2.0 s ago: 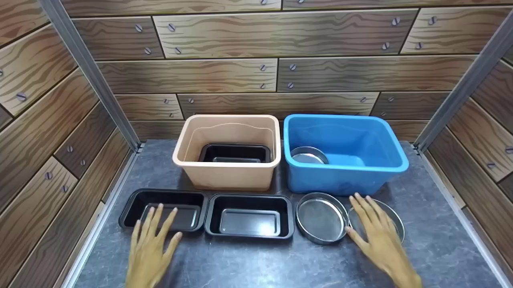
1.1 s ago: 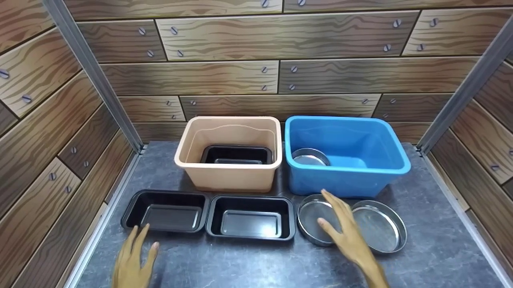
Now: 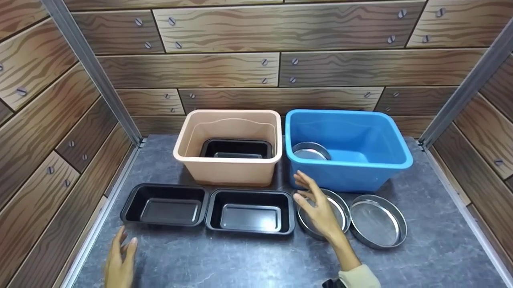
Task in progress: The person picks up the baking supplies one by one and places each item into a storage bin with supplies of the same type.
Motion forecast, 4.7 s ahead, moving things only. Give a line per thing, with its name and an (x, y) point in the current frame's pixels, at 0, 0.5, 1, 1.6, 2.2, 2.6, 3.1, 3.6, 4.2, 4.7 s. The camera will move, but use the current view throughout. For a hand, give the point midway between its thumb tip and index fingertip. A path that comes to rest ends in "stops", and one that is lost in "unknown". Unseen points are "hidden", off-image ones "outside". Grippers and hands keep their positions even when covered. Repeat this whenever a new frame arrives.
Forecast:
black rectangular loaf pan: (165, 205) (165, 205) (165, 205) (165, 205) (165, 205) (165, 205) (166, 206) (165, 206) (161, 209) (157, 211)
left hand: (140, 234) (137, 229) (136, 224) (137, 218) (140, 214) (141, 211) (145, 211) (144, 214) (138, 216) (132, 219)
right hand: (302, 186) (294, 177) (288, 169) (281, 165) (280, 159) (277, 156) stops

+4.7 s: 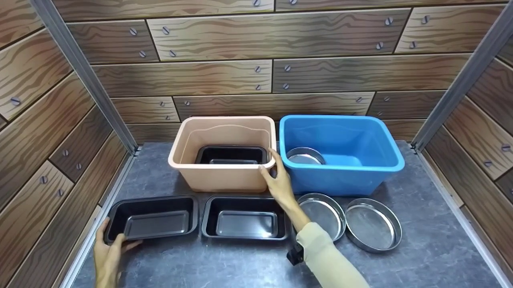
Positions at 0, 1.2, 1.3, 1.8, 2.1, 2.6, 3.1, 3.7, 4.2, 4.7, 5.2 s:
black rectangular loaf pan: (151, 219) (133, 206) (135, 204) (143, 186) (152, 179) (165, 167) (176, 158) (186, 152) (194, 148) (204, 145) (214, 146)
left hand: (127, 228) (106, 223) (107, 221) (115, 206) (124, 198) (138, 184) (149, 176) (160, 166) (170, 160) (181, 155) (192, 154)

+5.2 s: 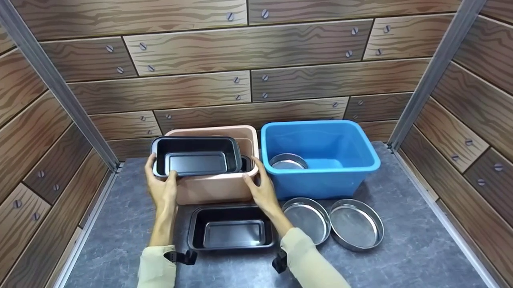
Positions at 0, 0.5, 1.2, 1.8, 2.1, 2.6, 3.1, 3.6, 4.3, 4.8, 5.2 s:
black rectangular loaf pan: (196, 157) (198, 157) (204, 157) (208, 158) (209, 158) (210, 163) (216, 166) stops
left hand: (175, 167) (177, 164) (189, 159) (198, 159) (195, 159) (193, 159) (191, 158) (190, 158) (185, 165) (180, 170) (179, 173)

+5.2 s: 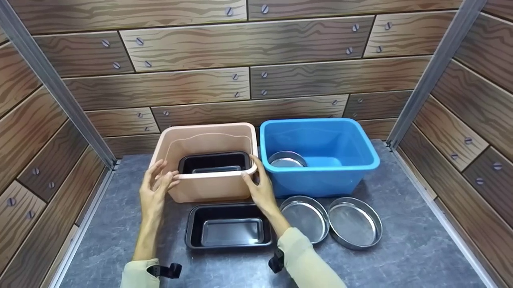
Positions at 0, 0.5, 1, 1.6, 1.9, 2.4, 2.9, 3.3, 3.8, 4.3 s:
left hand: (177, 171) (183, 183) (187, 194) (186, 206) (188, 210) (194, 218) (196, 222) (198, 223) (201, 223) (203, 223)

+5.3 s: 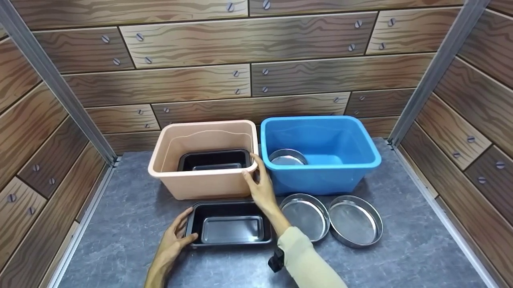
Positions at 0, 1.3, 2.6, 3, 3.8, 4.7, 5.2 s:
black rectangular loaf pan: (230, 224) (228, 221) (215, 224) (211, 221) (186, 208) (175, 183) (178, 168)
left hand: (205, 222) (199, 223) (181, 226) (175, 226) (144, 225) (136, 207) (142, 191)

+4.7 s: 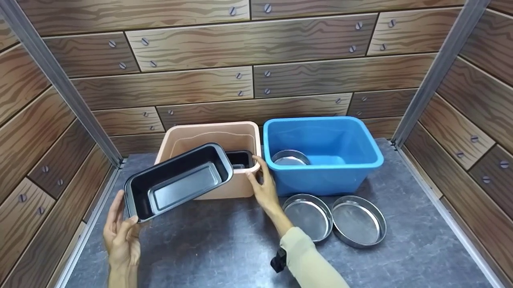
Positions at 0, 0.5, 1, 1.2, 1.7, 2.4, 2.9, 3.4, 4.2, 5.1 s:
black rectangular loaf pan: (179, 182) (182, 168) (187, 162) (187, 161) (185, 158) (188, 152) (199, 148) (204, 148) (214, 159) (219, 162)
left hand: (141, 206) (147, 190) (153, 182) (155, 181) (155, 177) (161, 170) (174, 163) (182, 161) (192, 160) (193, 161)

